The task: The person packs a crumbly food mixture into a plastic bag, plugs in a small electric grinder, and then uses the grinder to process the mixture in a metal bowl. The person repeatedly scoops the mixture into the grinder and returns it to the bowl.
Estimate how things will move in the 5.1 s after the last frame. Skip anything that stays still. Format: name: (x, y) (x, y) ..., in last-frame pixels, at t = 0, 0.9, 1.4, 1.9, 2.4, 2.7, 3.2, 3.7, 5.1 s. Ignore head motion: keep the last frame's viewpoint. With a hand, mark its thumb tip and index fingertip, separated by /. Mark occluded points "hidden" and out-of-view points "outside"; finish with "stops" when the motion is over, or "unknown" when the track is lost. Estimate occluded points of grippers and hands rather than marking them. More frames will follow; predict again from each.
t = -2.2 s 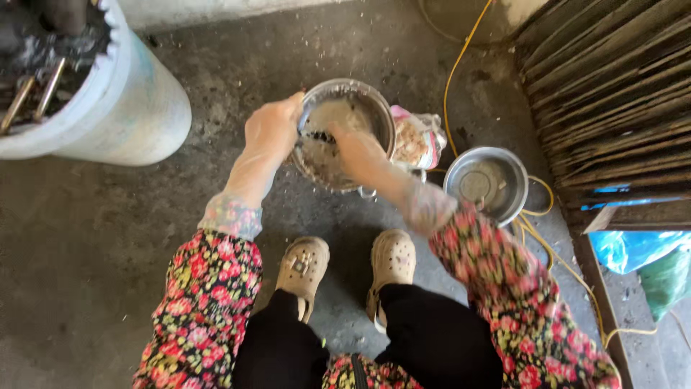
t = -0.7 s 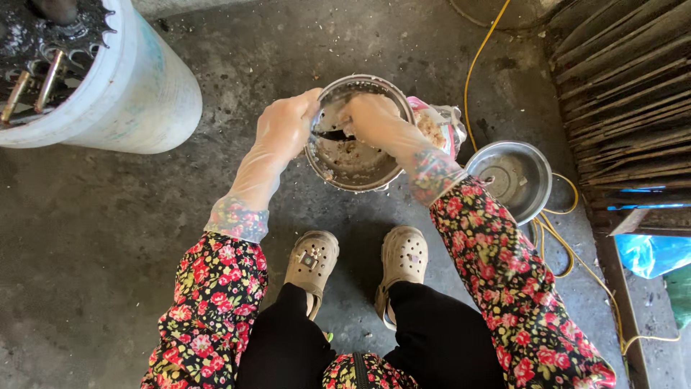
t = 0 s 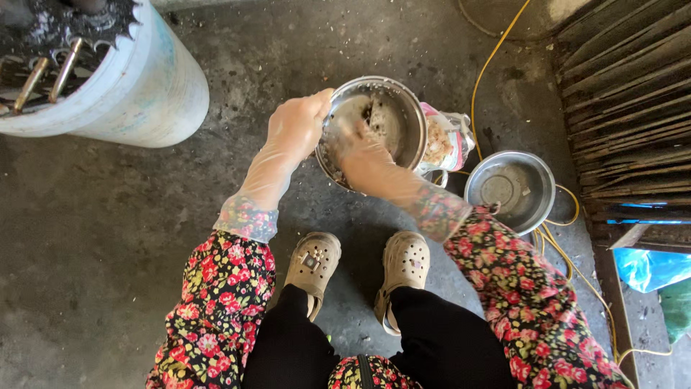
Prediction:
right hand: (349, 164)/(329, 136) (339, 158)/(341, 142) (342, 155)/(321, 119) (356, 194)/(352, 185) (388, 190)/(395, 127) (325, 189)/(354, 156) (315, 180)/(323, 167) (325, 161)/(313, 148) (365, 133)/(369, 123)

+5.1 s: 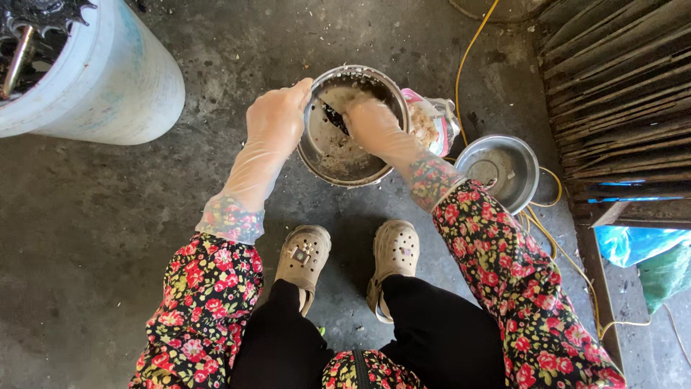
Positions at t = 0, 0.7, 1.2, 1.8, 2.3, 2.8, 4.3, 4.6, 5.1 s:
left hand: (306, 95)/(309, 88) (308, 95)/(311, 85) (309, 95)/(310, 85) (311, 99)/(314, 90) (312, 107)/(318, 99) (312, 107)/(315, 93) stops
right hand: (350, 123)/(354, 112) (369, 152)/(359, 128) (354, 173)/(350, 167) (357, 175)/(356, 171) (339, 186)/(321, 175) (355, 142)/(347, 133) (359, 182)/(336, 163) (358, 181)/(344, 167) (351, 173)/(338, 158)

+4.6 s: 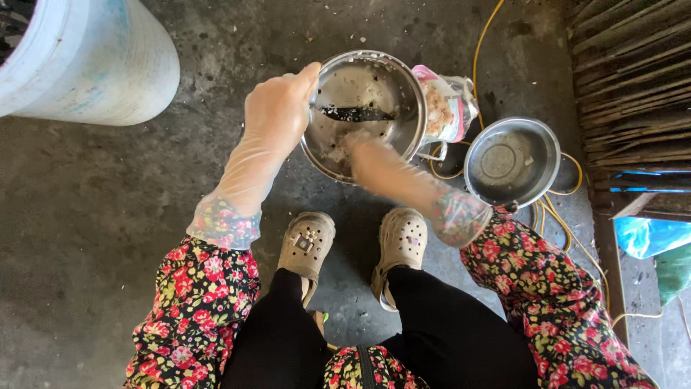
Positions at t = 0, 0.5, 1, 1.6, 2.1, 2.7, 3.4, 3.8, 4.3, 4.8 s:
electric grinder with steel bowl: (363, 117) (363, 118) (358, 116) (361, 117) (373, 115) (369, 112) (351, 103) (370, 114) (368, 117) (361, 113)
left hand: (309, 85)/(317, 68) (311, 85)/(314, 73) (307, 84)/(310, 74) (313, 84)/(316, 70) (327, 82)/(330, 73) (319, 73)/(333, 73) (298, 65)/(308, 68) (316, 88)/(323, 91) (319, 88)/(328, 87) (312, 82)/(321, 75)
right hand: (365, 165)/(350, 151) (357, 158)/(344, 141) (351, 161)/(323, 151) (354, 160)/(327, 153) (353, 165)/(338, 146) (382, 102)/(357, 78) (454, 79)/(443, 73) (367, 112)/(362, 115) (366, 95)/(371, 91) (352, 92)/(362, 81)

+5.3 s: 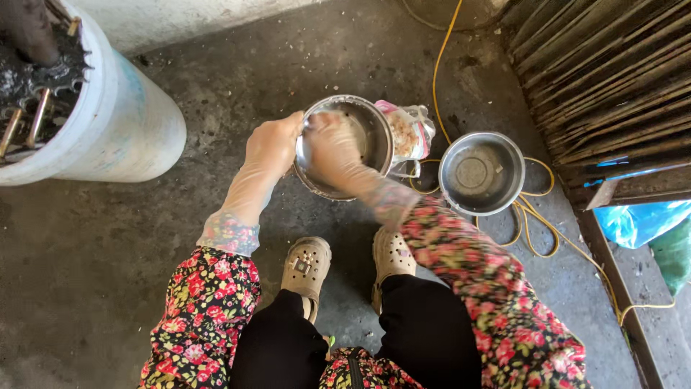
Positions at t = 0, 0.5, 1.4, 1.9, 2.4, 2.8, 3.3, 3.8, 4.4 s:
left hand: (300, 123)/(303, 125) (293, 121)/(299, 117) (291, 118)/(300, 107) (291, 125)/(297, 112) (295, 125)/(301, 115) (285, 125)/(288, 111) (289, 122)/(297, 119) (305, 128)/(309, 121) (291, 126)/(294, 116)
right hand: (320, 150)/(320, 126) (320, 143)/(313, 129) (306, 157)/(298, 140) (327, 139)/(331, 132) (318, 139)/(317, 130) (305, 186)/(286, 167) (358, 215)/(364, 151) (328, 184)/(331, 195) (298, 185)/(297, 179)

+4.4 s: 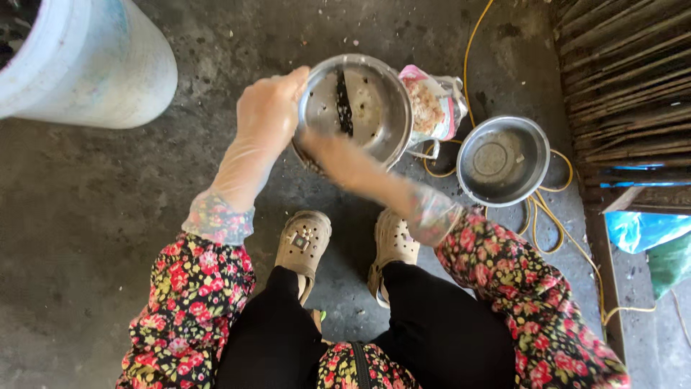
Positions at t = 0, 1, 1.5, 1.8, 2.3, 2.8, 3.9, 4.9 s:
electric grinder with steel bowl: (353, 115) (366, 113) (350, 81) (335, 55) (327, 49) (323, 54) outside outside
left hand: (304, 84)/(307, 71) (315, 86)/(319, 75) (292, 49)/(295, 56) (267, 32)/(276, 39) (258, 27)/(266, 41) (271, 80)/(268, 80) outside (371, 121)/(367, 127)
right hand: (304, 153)/(302, 145) (361, 168)/(336, 158) (332, 157)/(322, 141) (358, 132)/(352, 128) (410, 110)/(411, 104) (365, 77)/(368, 64) outside (444, 108)/(453, 96)

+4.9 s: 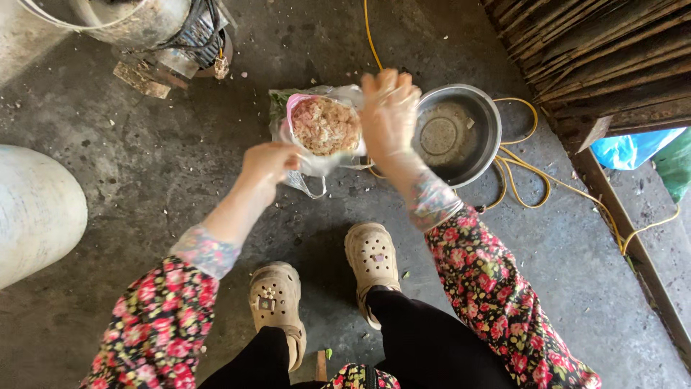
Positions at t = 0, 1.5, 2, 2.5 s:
plastic bag of crumbly food mixture: (323, 126) (293, 140) (282, 142) (270, 134)
left hand: (298, 148)/(299, 154) (262, 110)/(271, 115) (213, 99)/(230, 110) (190, 95)/(213, 105)
right hand: (367, 105)/(371, 90) (321, 116)/(323, 113) (316, 174)/(328, 172) (410, 153)/(402, 160)

